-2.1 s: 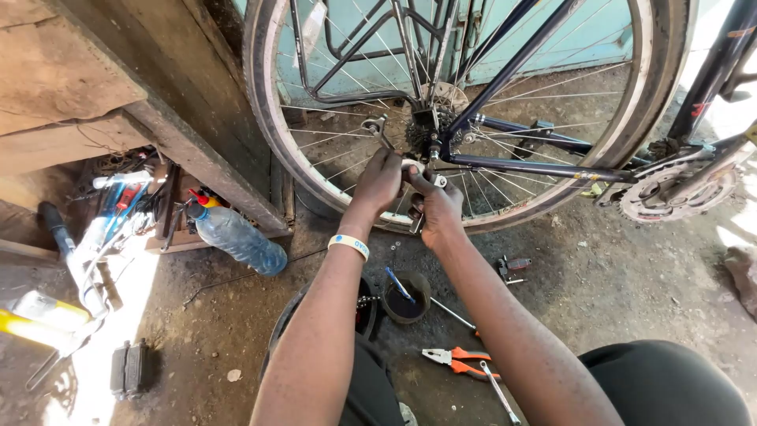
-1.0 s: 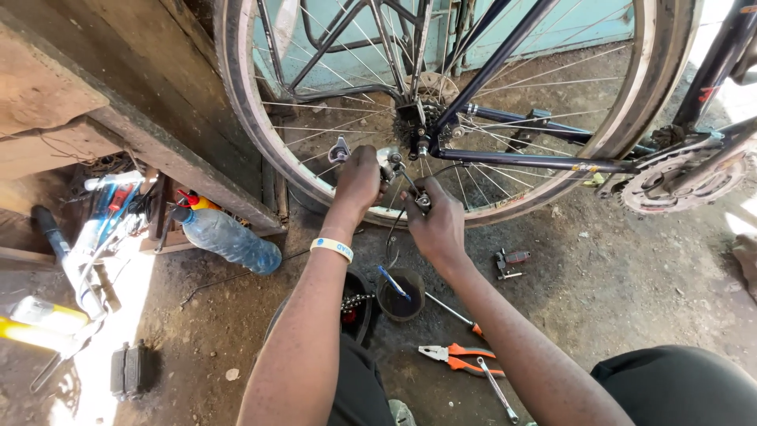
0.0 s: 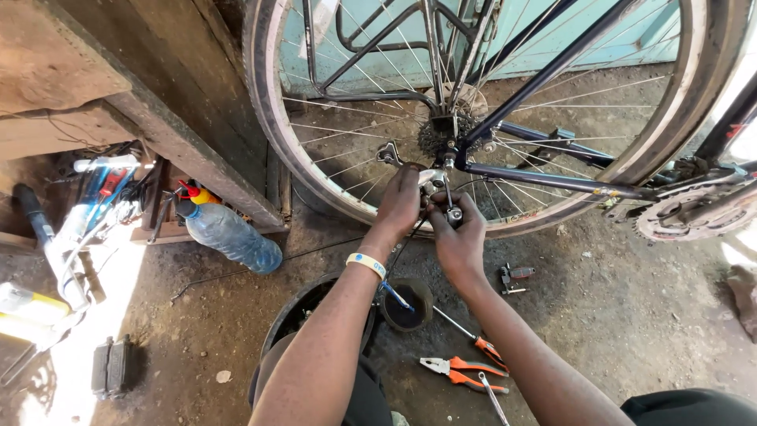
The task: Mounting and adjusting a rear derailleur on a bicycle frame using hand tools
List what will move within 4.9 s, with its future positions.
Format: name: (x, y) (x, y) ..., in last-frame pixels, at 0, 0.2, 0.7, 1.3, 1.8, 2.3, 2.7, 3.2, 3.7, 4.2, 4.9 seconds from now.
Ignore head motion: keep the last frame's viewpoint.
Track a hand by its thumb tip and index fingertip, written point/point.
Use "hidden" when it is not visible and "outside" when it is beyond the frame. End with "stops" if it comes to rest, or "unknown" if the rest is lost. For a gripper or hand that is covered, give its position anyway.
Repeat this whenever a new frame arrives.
silver rear derailleur: (426, 181) (424, 179) (423, 176) (421, 174) (417, 172) (418, 170) stops
silver folding hex key multi-tool: (454, 214) (454, 213) (456, 210) (454, 213) (452, 212) (424, 249) (417, 244) (407, 241) (421, 225) (417, 230) (417, 234)
left hand: (416, 168)/(419, 166) (407, 165)/(411, 168) (438, 180)/(424, 170) (416, 174)/(416, 164) (419, 173)/(417, 159) (425, 175)/(429, 158) (427, 181)/(431, 159) (420, 185)/(433, 158) (428, 173)/(435, 157) stops
right hand: (432, 205)/(434, 195) (430, 203)/(433, 193) (431, 201)/(434, 187) (434, 214)/(435, 198) (434, 214)/(436, 197) (429, 213)/(434, 208) (427, 208)/(425, 217) (420, 208)/(414, 213) (421, 212)/(411, 216) (432, 203)/(409, 206) (430, 204)/(414, 220)

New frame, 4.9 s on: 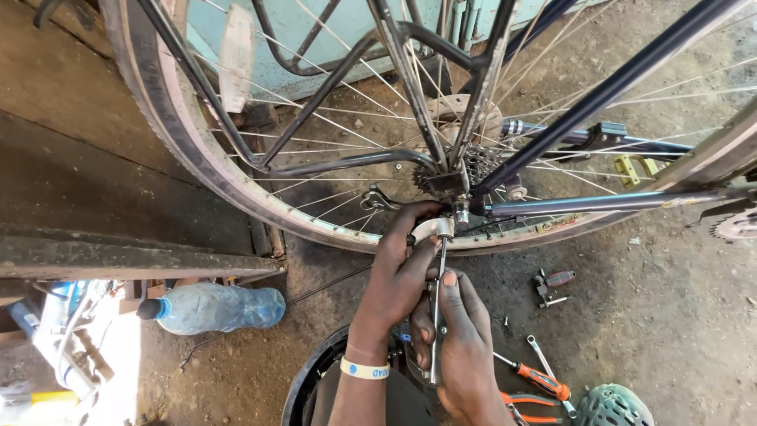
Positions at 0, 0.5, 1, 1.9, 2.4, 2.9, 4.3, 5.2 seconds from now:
silver folding hex key multi-tool: (435, 322) (440, 324) (435, 321) (446, 327) (448, 324) (440, 306) (434, 315) (437, 312)
left hand: (434, 235)/(444, 209) (435, 245)/(437, 210) (431, 237)/(439, 208) (419, 239)/(444, 216) (416, 238)/(423, 211) (409, 232)/(432, 207) (416, 230)/(431, 207) (427, 230)/(430, 208)
right hand: (447, 275)/(428, 302) (453, 276)/(429, 293) (451, 276)/(428, 288) (458, 274)/(428, 280) (440, 294)/(448, 286) (445, 285)/(431, 275) (439, 291)/(415, 288) (462, 278)/(420, 289)

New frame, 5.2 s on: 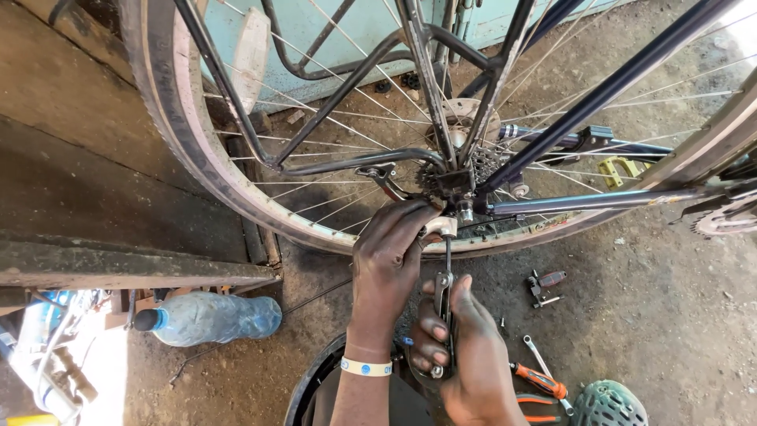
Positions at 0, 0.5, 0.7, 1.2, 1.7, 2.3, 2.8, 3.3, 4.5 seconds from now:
silver folding hex key multi-tool: (444, 312) (448, 318) (455, 299) (451, 315) (448, 312) (446, 324) (448, 323) (451, 326) (505, 291)
left hand: (432, 232)/(436, 209) (425, 235)/(436, 210) (421, 231)/(437, 210) (421, 230)/(439, 210) (424, 233)/(442, 209) (435, 241)/(442, 217) (443, 243)/(443, 220) stops
right hand: (467, 278)/(426, 290) (438, 296)/(434, 294) (452, 286)/(433, 274) (464, 281)/(436, 281) (470, 273)/(432, 278) (460, 281)/(431, 280) (463, 281)/(436, 281) (455, 284)/(437, 284) (455, 281)/(471, 259)

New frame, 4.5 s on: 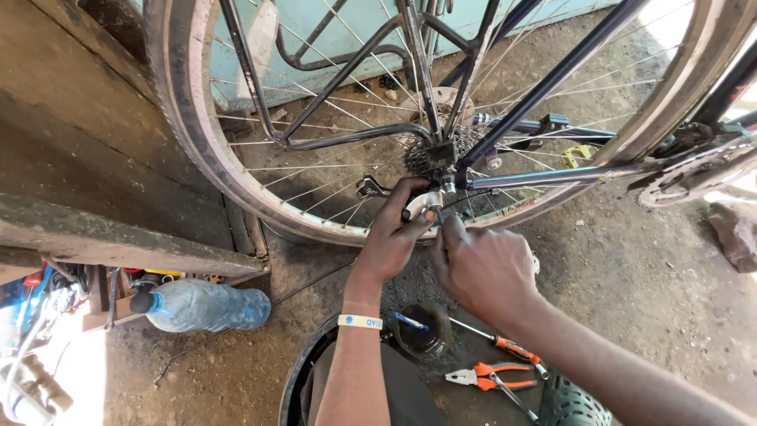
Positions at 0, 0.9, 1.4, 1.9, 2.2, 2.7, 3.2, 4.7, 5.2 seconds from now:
silver folding hex key multi-tool: (485, 251) (469, 258) (431, 243) (411, 274) (427, 278) (433, 269) (435, 278) (443, 264) (439, 279)
right hand: (442, 244)/(454, 227) (429, 232)/(446, 239) (434, 224)/(420, 250) (451, 215)/(438, 234) (454, 233)/(421, 250) (444, 224)/(428, 244) (429, 248)/(432, 270) (433, 250)/(436, 235) (458, 240)/(422, 249)

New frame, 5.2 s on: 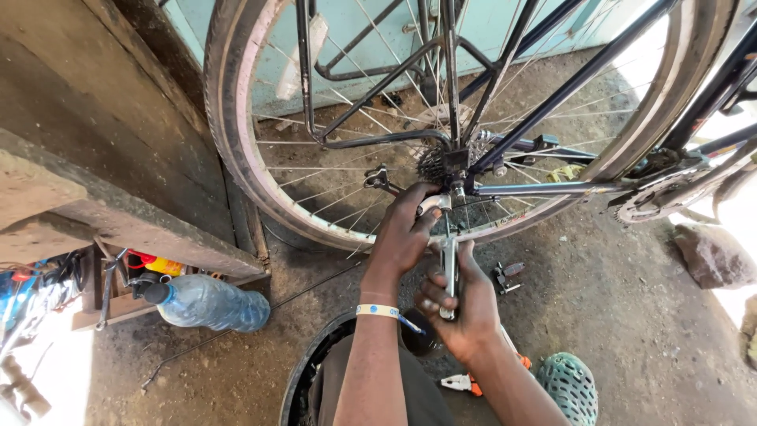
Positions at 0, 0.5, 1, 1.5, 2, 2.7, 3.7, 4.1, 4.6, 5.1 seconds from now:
silver folding hex key multi-tool: (450, 275) (452, 264) (449, 250) (450, 274) (453, 266) (448, 253) (456, 266) (447, 274) (453, 274) (461, 267)
right hand: (467, 240)/(435, 247) (463, 237)/(446, 249) (444, 245)/(442, 260) (453, 240)/(444, 256) (464, 237)/(434, 242) (453, 243)/(452, 261) (466, 241)/(454, 243) (461, 232)/(432, 257) (452, 247)/(443, 253) (470, 236)/(446, 236)

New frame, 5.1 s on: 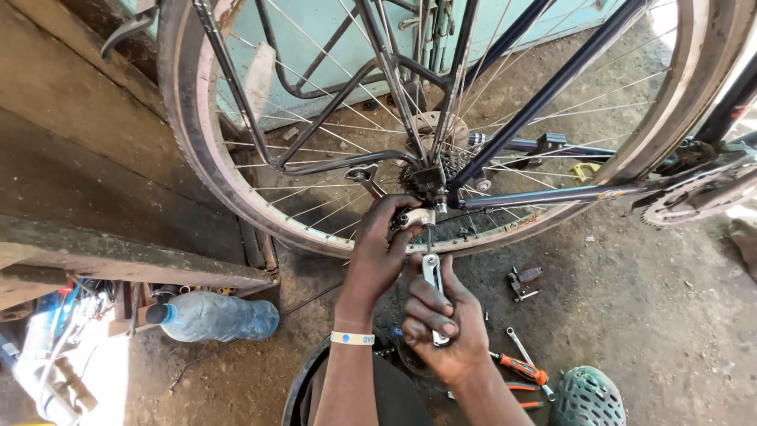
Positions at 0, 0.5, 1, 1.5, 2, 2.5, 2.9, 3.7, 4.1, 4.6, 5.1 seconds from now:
silver folding hex key multi-tool: (434, 291) (431, 292) (428, 276) (420, 295) (429, 289) (428, 290) (432, 298) (430, 275) (426, 286) (420, 294) (421, 287)
left hand: (417, 227)/(419, 207) (418, 231)/(416, 211) (418, 233)/(417, 208) (417, 231)/(415, 209) (415, 231)/(412, 205) (397, 227)/(374, 193) (398, 227)/(372, 196) (377, 213)/(368, 199) (377, 202)/(362, 197) (382, 202)/(384, 193) (383, 201)/(384, 195)
right hand: (446, 256)/(416, 259) (442, 257)/(416, 264) (436, 268)/(428, 294) (442, 260)/(415, 276) (446, 251)/(414, 266) (441, 261)/(409, 277) (440, 266)/(428, 278) (426, 271)/(418, 272) (442, 265)/(412, 263) (427, 256)/(411, 283) (436, 253)/(412, 286)

